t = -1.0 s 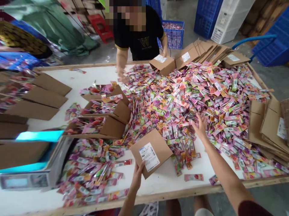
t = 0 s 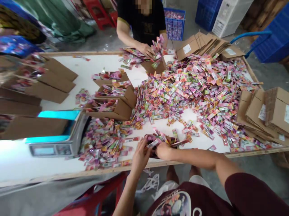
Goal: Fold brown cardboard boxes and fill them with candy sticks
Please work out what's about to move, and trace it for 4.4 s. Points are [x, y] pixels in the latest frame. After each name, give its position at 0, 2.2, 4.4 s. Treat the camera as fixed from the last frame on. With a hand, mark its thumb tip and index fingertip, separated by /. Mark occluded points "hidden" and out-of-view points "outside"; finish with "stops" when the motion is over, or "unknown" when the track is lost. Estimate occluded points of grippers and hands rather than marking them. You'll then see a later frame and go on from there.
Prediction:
brown cardboard box with white label: [163, 147] [115, 166] hidden
handful of colorful candy sticks: [159, 140] [110, 160] hidden
right hand: [154, 153]/[155, 156] [127, 144]/[124, 146] unknown

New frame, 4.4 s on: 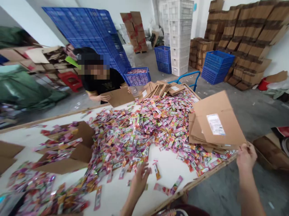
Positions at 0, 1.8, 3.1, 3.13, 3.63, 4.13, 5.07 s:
brown cardboard box with white label: hidden [129, 210] [125, 215] [126, 215] [132, 213] outside outside

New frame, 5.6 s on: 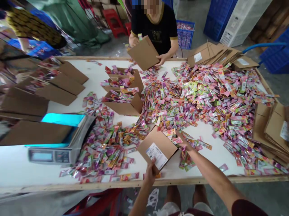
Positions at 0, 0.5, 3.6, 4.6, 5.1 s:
brown cardboard box with white label: outside outside outside outside [283, 140]
handful of colorful candy sticks: [174, 136] [164, 134] hidden hidden hidden
left hand: [154, 158]/[154, 155] [165, 151]/[155, 139] unknown

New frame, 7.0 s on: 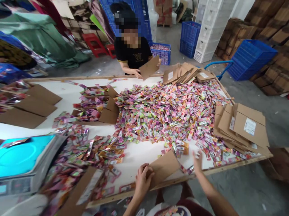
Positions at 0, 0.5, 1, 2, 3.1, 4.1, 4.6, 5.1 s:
brown cardboard box with white label: [163, 168] [162, 168] [160, 169] hidden [102, 187] [135, 162] [108, 168] [117, 161]
handful of colorful candy sticks: hidden hidden hidden [164, 138] [118, 147] [140, 139] [104, 161] [113, 158]

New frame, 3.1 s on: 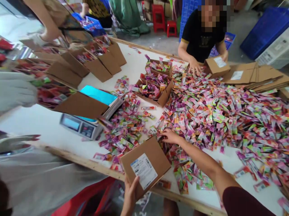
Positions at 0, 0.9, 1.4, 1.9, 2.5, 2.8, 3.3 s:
brown cardboard box with white label: [144, 167] [184, 160] [167, 169] [174, 163] [174, 161] [176, 164] [189, 171]
handful of colorful candy sticks: [163, 132] [206, 143] [167, 159] [174, 158] [176, 157] [175, 162] [189, 166]
left hand: [139, 174]/[132, 168] [176, 170]/[173, 164] [166, 170]/[160, 157] unknown
right hand: [165, 136]/[163, 132] [189, 147]/[194, 155] [174, 176]/[172, 170] [170, 163]/[171, 149] [181, 162]/[178, 149] [200, 137]/[198, 136] [257, 194]/[247, 185]

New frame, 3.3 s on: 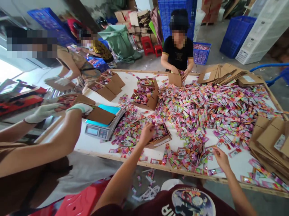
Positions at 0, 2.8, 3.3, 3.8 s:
brown cardboard box with white label: [158, 135] [141, 143] stops
brown cardboard box with white label: [280, 143] outside [231, 152] [200, 149]
handful of colorful candy sticks: [157, 131] hidden [138, 142] [138, 142]
left hand: [156, 127]/[157, 125] [228, 138]/[221, 131] [192, 133]/[187, 131] [176, 134]/[179, 135]
right hand: [212, 149]/[211, 148] outside [240, 155]/[233, 149] [203, 159]/[210, 145]

